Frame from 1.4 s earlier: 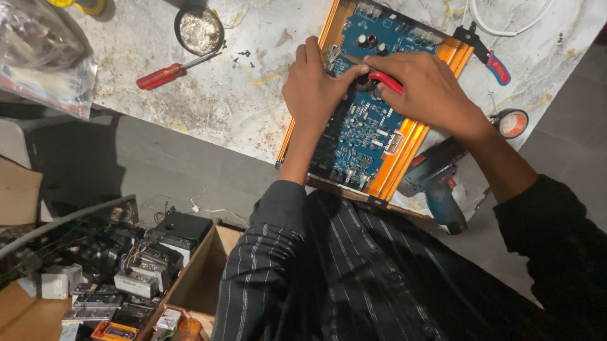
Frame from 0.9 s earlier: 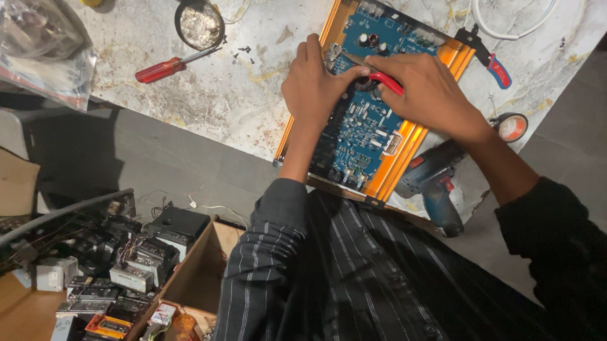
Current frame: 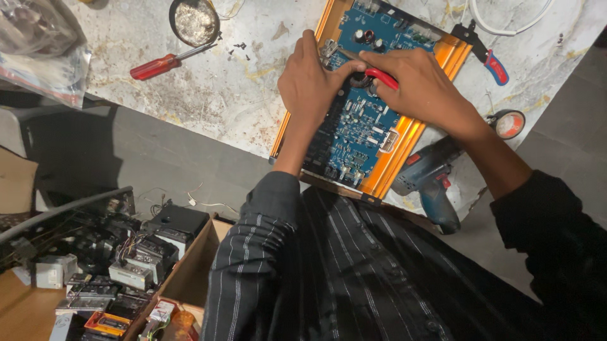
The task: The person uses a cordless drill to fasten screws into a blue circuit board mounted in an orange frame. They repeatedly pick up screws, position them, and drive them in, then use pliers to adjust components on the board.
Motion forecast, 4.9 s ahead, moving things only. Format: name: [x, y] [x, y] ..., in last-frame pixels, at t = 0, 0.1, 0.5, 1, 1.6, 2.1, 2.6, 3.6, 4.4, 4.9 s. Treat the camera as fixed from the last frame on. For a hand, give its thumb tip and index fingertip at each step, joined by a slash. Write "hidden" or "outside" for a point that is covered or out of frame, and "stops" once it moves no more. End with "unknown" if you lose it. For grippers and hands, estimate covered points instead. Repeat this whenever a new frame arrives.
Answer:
red-handled needle-nose pliers: [369, 69] [369, 69] [365, 68] [473, 70] [467, 100] [485, 94] [379, 68] [357, 27] [358, 15] [365, 18]
left hand: [367, 63]/[317, 46] [366, 63]/[316, 46] [363, 62]/[314, 40] [334, 57]/[308, 41] [316, 69]/[308, 35] [305, 71]/[297, 52] [314, 72]/[298, 50] [324, 81]/[306, 63] [315, 79]/[308, 63] [313, 81]/[309, 62]
right hand: [378, 82]/[367, 52] [379, 82]/[366, 52] [374, 84]/[361, 51] [463, 89]/[479, 57] [456, 112]/[483, 103] [472, 100]/[486, 82] [381, 87]/[384, 58] [354, 40]/[348, 25] outside [354, 0]/[352, 1]

